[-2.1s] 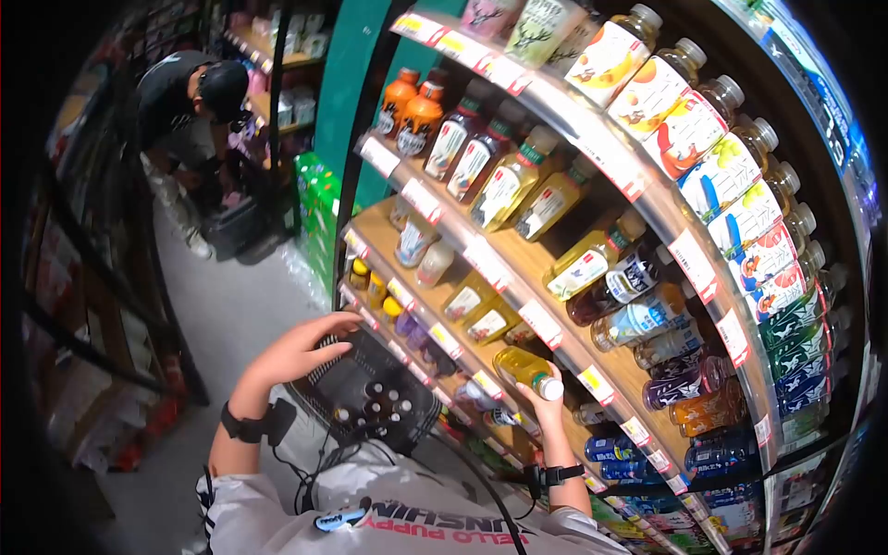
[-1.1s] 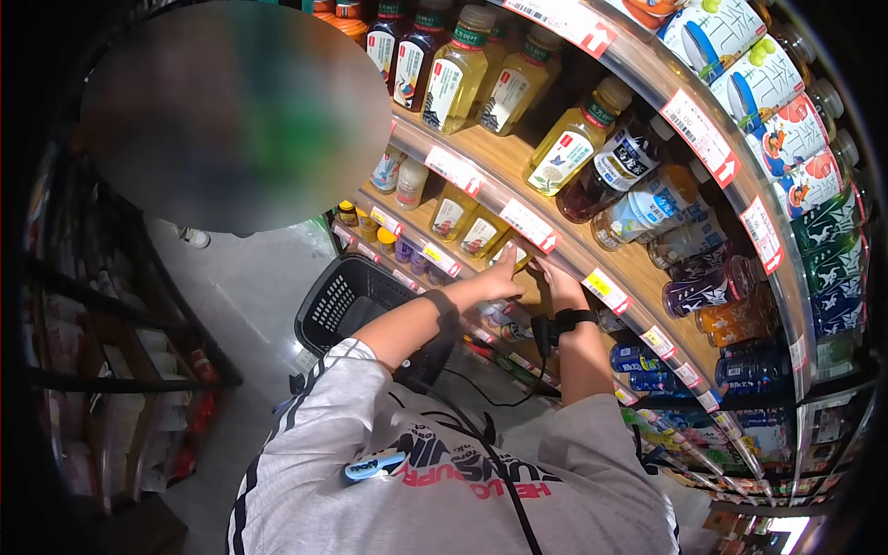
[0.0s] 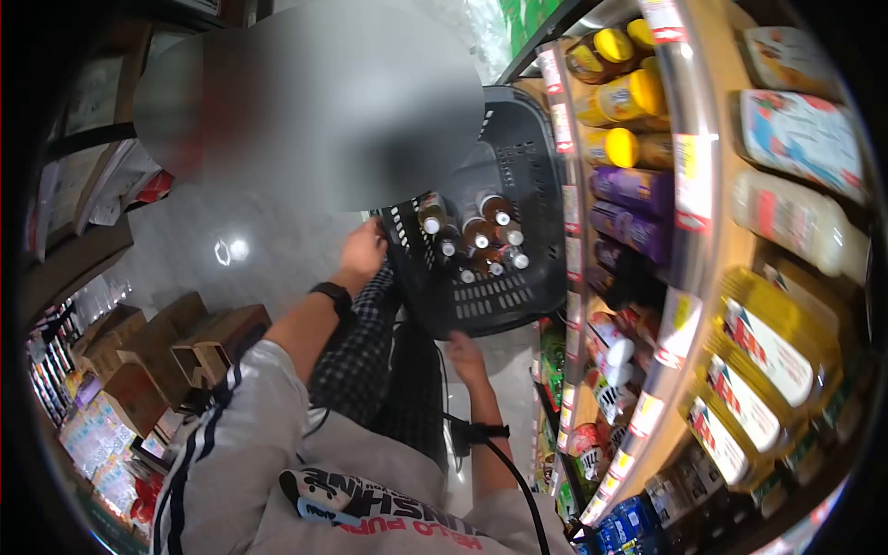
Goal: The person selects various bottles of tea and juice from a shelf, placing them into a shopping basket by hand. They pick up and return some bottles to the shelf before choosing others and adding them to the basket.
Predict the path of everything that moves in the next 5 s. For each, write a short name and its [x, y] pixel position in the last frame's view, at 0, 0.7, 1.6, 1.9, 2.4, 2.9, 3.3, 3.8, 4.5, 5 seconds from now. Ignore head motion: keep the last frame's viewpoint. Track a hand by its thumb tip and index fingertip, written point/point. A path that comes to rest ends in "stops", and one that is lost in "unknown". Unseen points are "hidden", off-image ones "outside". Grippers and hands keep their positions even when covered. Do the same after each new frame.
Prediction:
pale tea bottle with white and orange label: [431, 212] [430, 193] outside outside hidden outside outside hidden hidden [791, 48]
left hand: [387, 242]/[382, 224] [401, 252]/[410, 231] [427, 483]/[471, 468] outside unknown
right hand: [444, 345]/[451, 333] [430, 219]/[433, 216] [448, 537]/[468, 526] outside unknown

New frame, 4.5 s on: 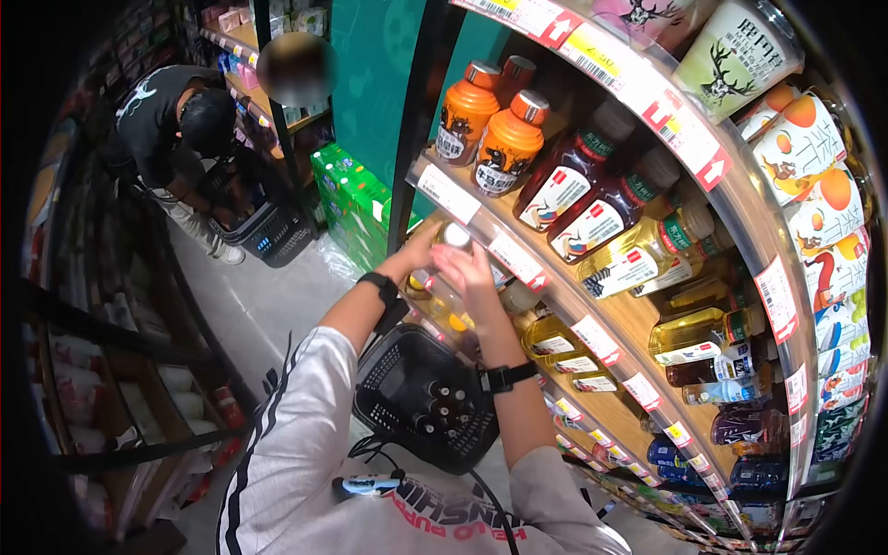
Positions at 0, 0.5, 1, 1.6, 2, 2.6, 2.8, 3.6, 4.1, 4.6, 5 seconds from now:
amber oolong tea bottle with pale label: [439, 389] [439, 389] [439, 389] [439, 389] [439, 389] [439, 389] [439, 389] [437, 388] [421, 402] [463, 470] [513, 482]
left hand: [444, 255]/[448, 223] [448, 252]/[452, 236] [440, 335]/[443, 311] [373, 470]/[373, 467] [416, 489]/[412, 483] [426, 497]/[419, 488] [419, 497]/[403, 485] [417, 424]/[417, 422] [410, 418]/[403, 390] [465, 479]/[475, 450] [534, 526]/[538, 491]
right hand: [450, 253]/[460, 228] [430, 331]/[434, 308] [413, 470]/[406, 458] unknown

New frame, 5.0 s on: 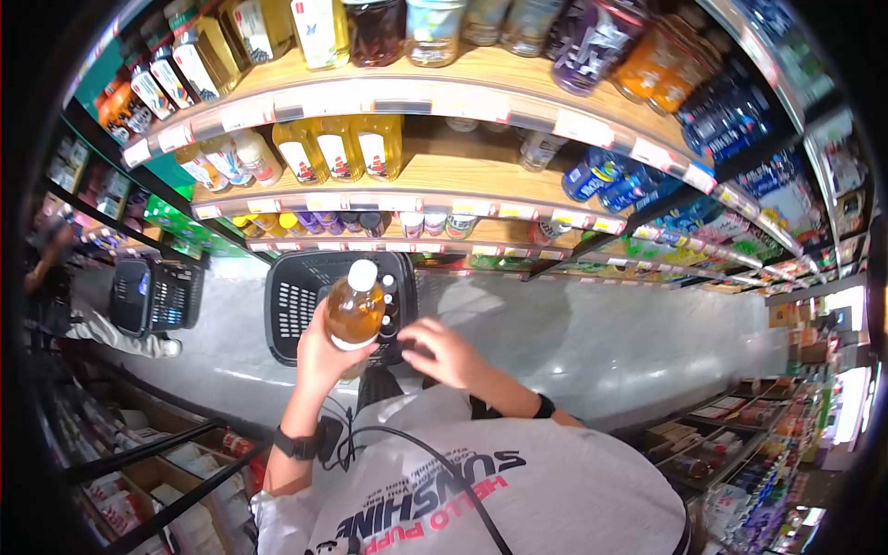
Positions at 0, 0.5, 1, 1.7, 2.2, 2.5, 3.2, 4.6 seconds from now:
amber oolong tea bottle with pale label: [354, 311] [439, 305] [451, 284] [450, 273] [442, 270] [437, 294] [488, 201] [535, 142]
left hand: [375, 347]/[338, 297] [481, 355]/[452, 302] [509, 327]/[467, 262] [473, 328]/[429, 259] [444, 344]/[391, 297] [430, 363]/[389, 312] [365, 372]/[340, 343] [288, 354]/[285, 351]
right hand: [407, 358]/[403, 338] [506, 314]/[493, 278] [514, 290]/[501, 247] [467, 301]/[468, 247] [439, 311]/[428, 284] [431, 332]/[424, 299] [486, 231]/[489, 191] [457, 176]/[467, 159]

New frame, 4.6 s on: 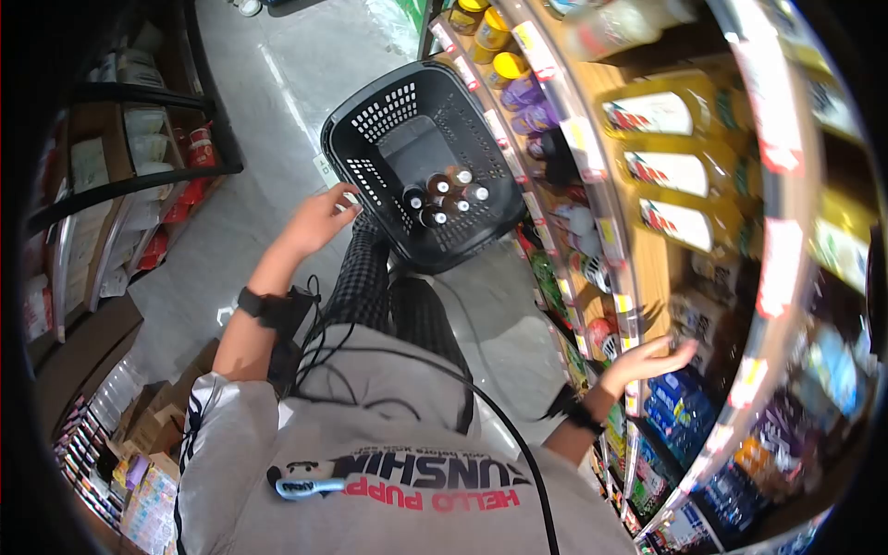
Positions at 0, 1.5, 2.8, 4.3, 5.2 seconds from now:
dark oolong tea bottle: [433, 216] [417, 227] [523, 464] [509, 479] [480, 442]
left hand: [359, 210]/[356, 194] [399, 229]/[410, 181] [476, 536]/[507, 482] [424, 536]/[535, 506] [396, 521]/[474, 458]
right hand: [669, 332]/[687, 338] [423, 278]/[439, 249] [539, 522]/[563, 480] outside/[588, 511] [513, 501]/[530, 466]

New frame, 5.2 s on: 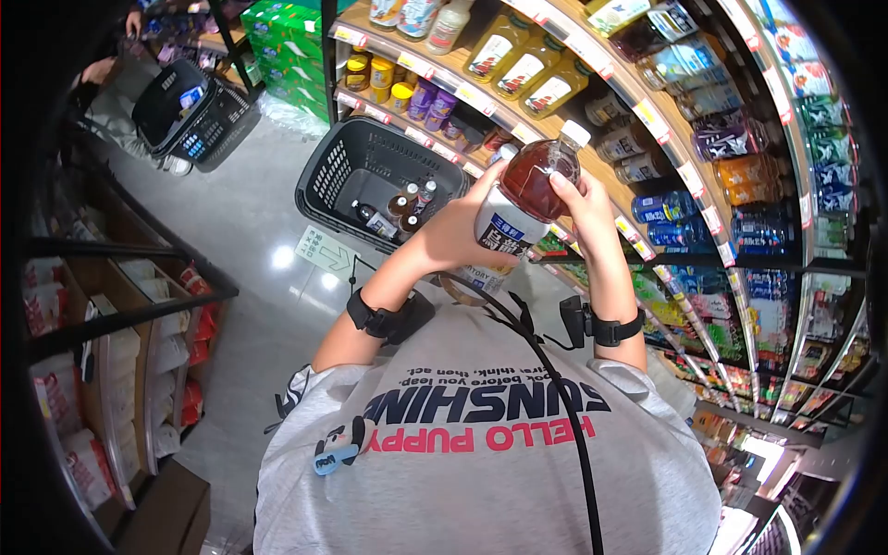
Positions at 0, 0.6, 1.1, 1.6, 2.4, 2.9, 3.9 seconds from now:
dark oolong tea bottle: [520, 205] [528, 211] [605, 147] [605, 126] [603, 131] hidden hidden
left hand: [513, 265]/[508, 166] [498, 244]/[513, 179] [514, 220]/[502, 190] [512, 200]/[492, 177] [384, 211]/[385, 216] [322, 207]/[297, 202] [324, 211]/[301, 201]
right hand: [546, 175]/[541, 168] [531, 242]/[538, 178] [605, 160]/[624, 133] [631, 116]/[636, 107] [479, 231]/[470, 223] [376, 221]/[378, 220] [372, 210]/[374, 191]

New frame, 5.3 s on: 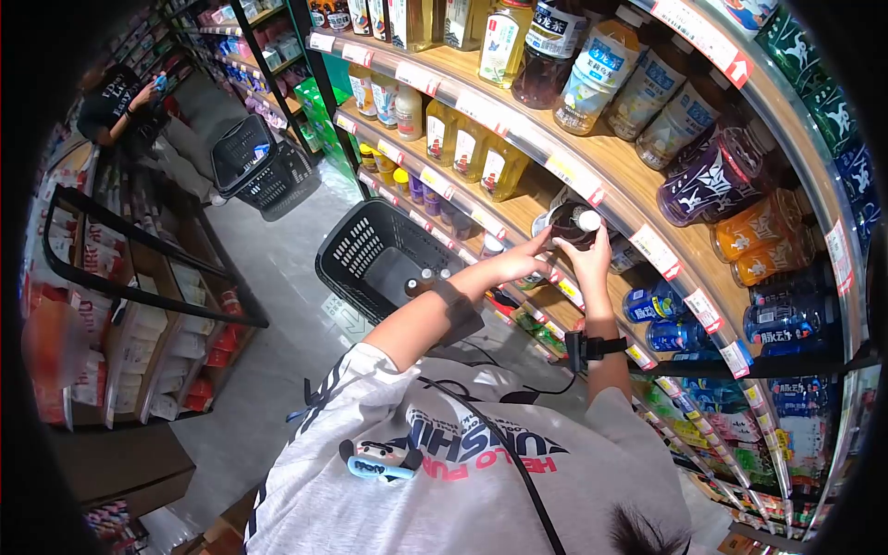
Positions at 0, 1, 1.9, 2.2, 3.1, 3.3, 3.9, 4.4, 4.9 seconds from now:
amber oolong tea bottle with white label: [409, 286] [409, 286] [411, 287] [413, 288] [392, 275] [402, 259] [482, 254] [553, 297] [601, 297]
left hand: [545, 269]/[551, 226] [380, 281]/[380, 282] [362, 307]/[350, 305] [363, 307]/[350, 306] [378, 274]/[374, 243] [376, 264]/[366, 235] [455, 286]/[434, 235] [475, 363]/[485, 317] [364, 321]/[370, 311]
right hand: [558, 238]/[587, 218] [451, 299]/[454, 287] [407, 280]/[413, 279] [409, 281]/[413, 282] [396, 264]/[401, 258] [411, 226]/[421, 207] [472, 250]/[491, 239] [561, 295]/[584, 278] [586, 303]/[628, 281]

